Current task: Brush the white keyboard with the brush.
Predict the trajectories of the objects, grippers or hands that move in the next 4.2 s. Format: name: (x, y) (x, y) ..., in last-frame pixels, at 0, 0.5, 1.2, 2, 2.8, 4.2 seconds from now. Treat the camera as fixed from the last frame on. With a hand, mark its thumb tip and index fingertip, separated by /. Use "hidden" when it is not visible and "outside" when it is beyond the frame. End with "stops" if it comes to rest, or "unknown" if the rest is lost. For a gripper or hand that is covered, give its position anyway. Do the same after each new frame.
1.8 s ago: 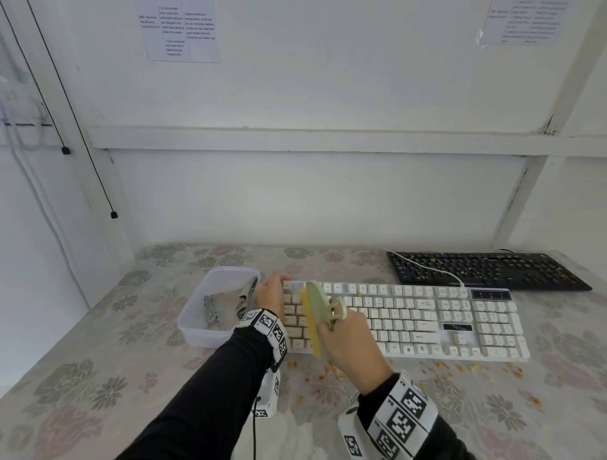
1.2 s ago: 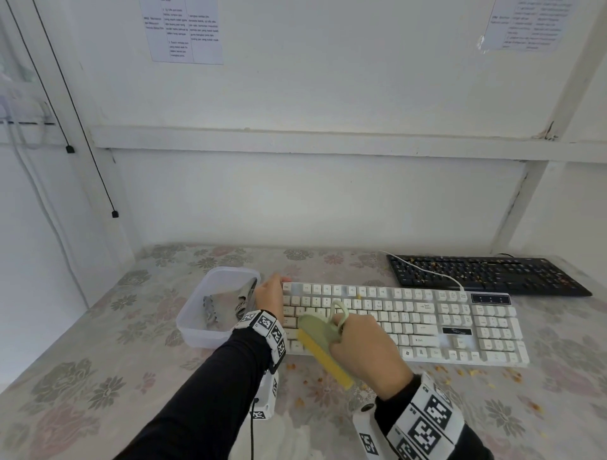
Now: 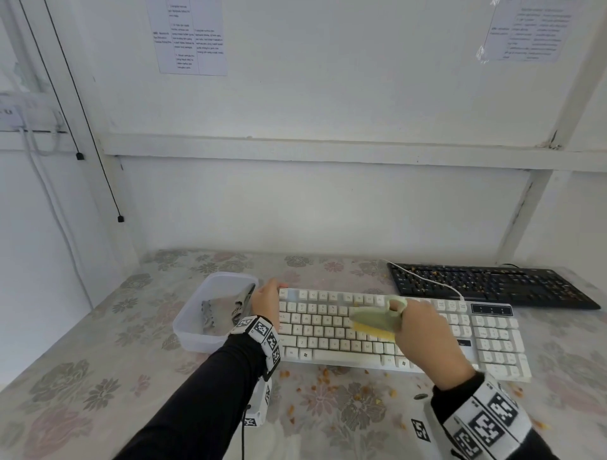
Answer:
green brush with yellow bristles: (376, 322) (345, 314) (331, 290) (325, 284) (442, 301) (447, 295)
right hand: (404, 320)/(383, 313) (374, 311)/(355, 304) (358, 291)/(339, 286) (351, 283)/(331, 274) (477, 297)/(467, 291) (481, 295)/(460, 294)

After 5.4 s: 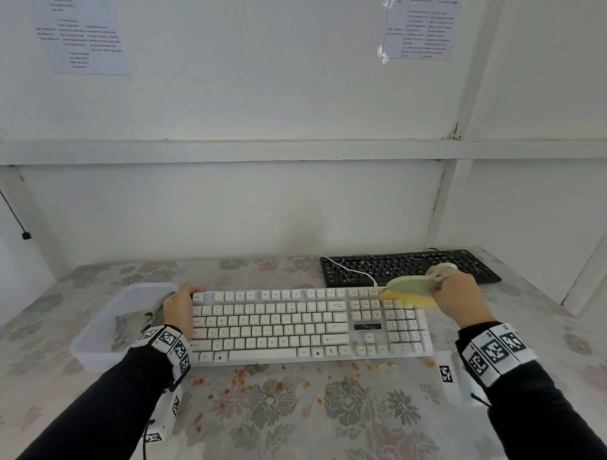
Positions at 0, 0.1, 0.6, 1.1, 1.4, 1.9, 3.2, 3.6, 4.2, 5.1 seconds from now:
green brush with yellow bristles: (411, 289) (421, 289) (373, 295) (370, 305) (358, 320) (362, 305) (386, 294) (394, 332) (397, 327) (404, 305)
right hand: (439, 287)/(431, 283) (455, 288)/(451, 288) (378, 301)/(380, 255) (377, 313)/(369, 273) (366, 326)/(353, 288) (359, 313)/(357, 277) (398, 303)/(390, 266) (413, 334)/(389, 301) (408, 331)/(390, 296) (416, 313)/(406, 276)

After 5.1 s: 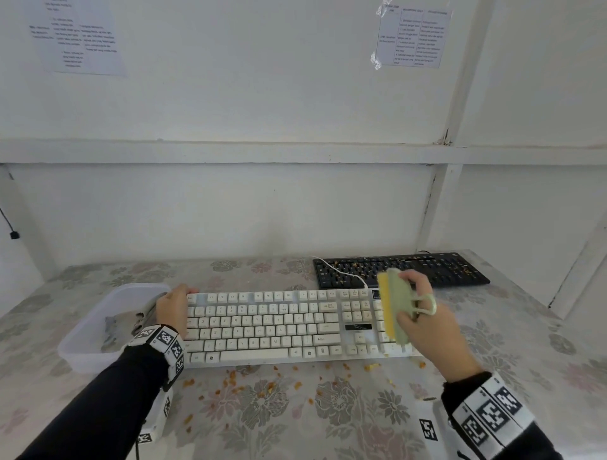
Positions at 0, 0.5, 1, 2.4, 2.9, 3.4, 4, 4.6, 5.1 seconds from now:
green brush with yellow bristles: (395, 305) (397, 331) (412, 338) (402, 297) (411, 300) (411, 309) (416, 296) (414, 313) (413, 334)
left hand: (188, 288)/(199, 291) (190, 290)/(200, 291) (194, 289)/(199, 295) (188, 305)/(191, 306) (187, 306)/(191, 302) (190, 294)/(197, 300) stops
right hand: (406, 314)/(396, 277) (411, 330)/(390, 297) (427, 333)/(404, 304) (413, 293)/(412, 270) (419, 294)/(420, 294) (419, 301)/(418, 297) (429, 291)/(425, 289) (423, 297)/(426, 310) (423, 316)/(423, 325)

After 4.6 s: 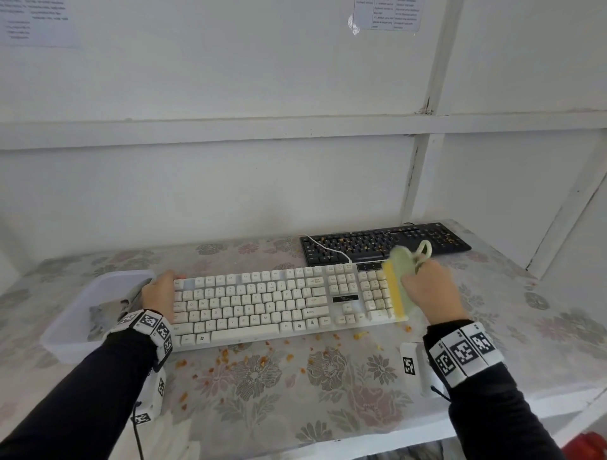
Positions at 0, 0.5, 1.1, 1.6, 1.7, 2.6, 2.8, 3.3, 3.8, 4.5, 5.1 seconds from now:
green brush with yellow bristles: (399, 281) (398, 300) (405, 295) (371, 277) (373, 289) (342, 313) (307, 272) (304, 308) (283, 312) (272, 315) (245, 322)
left hand: (175, 275)/(183, 281) (175, 276)/(184, 283) (177, 282)/(186, 282) (176, 288)/(167, 274) (177, 278)/(183, 281) (173, 275)/(185, 276) (171, 273)/(185, 278) (167, 275)/(181, 277) (172, 275)/(182, 278) stops
right hand: (407, 265)/(411, 277) (407, 283)/(408, 291) (418, 285)/(421, 291) (380, 275)/(384, 282) (382, 285)/(386, 296) (352, 304)/(353, 308) (313, 269)/(308, 257) (310, 293)/(308, 298) (293, 304)/(292, 310) (276, 302)/(275, 303) (251, 308)/(248, 307)

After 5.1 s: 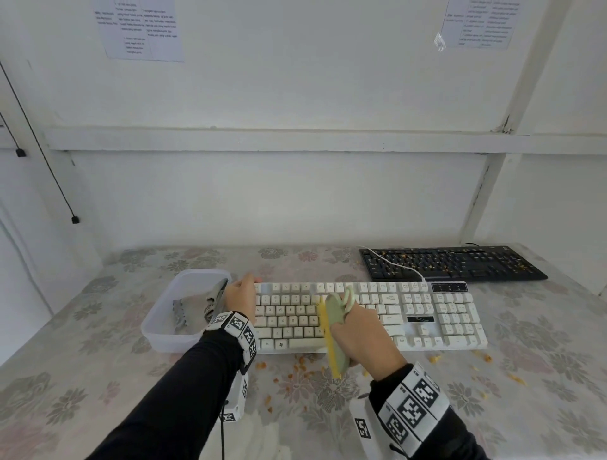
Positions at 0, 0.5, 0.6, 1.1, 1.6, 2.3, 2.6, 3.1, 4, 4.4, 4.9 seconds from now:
green brush with yellow bristles: (334, 335) (322, 328) (324, 334) (317, 323) (320, 302) (297, 322) (297, 323) (273, 304) (264, 318) (252, 322) (259, 316)
left hand: (253, 278)/(263, 281) (254, 279)/(264, 281) (254, 279)/(263, 281) (254, 280)/(262, 283) (252, 278)/(264, 280) (256, 278)/(266, 281) (256, 278)/(267, 284) (255, 283)/(266, 285) (253, 284)/(263, 284) (254, 286)/(260, 286) (257, 287)/(246, 287)
right hand: (338, 320)/(340, 320) (329, 320)/(330, 327) (329, 312)/(330, 322) (322, 317)/(327, 325) (324, 293)/(325, 306) (301, 314)/(303, 316) (300, 314)/(301, 318) (277, 293)/(276, 302) (271, 300)/(271, 313) (261, 306)/(259, 317) (263, 302)/(265, 316)

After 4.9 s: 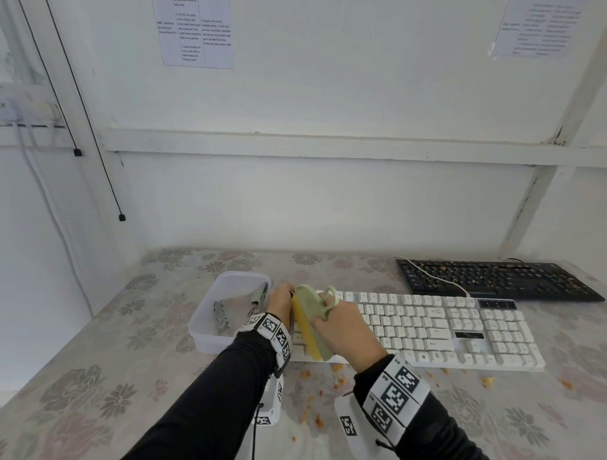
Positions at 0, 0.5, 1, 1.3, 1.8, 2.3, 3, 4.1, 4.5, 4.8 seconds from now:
green brush with yellow bristles: (311, 322) (328, 334) (341, 333) (332, 312) (332, 341) (390, 336) (434, 347) (427, 343) (424, 350) (495, 350)
left hand: (299, 293)/(290, 292) (300, 291)/(311, 289) (296, 284)/(310, 289) (297, 286)/(305, 292) (301, 289)/(308, 294) (301, 290)/(309, 298) (296, 294)/(303, 302) stops
right hand: (314, 309)/(317, 323) (332, 312)/(342, 329) (351, 323)/(355, 338) (337, 304)/(327, 293) (343, 335)/(337, 331) (409, 326)/(404, 334) (455, 337)/(429, 332) (439, 337)/(426, 346) (438, 338)/(420, 342) (520, 343)/(501, 350)

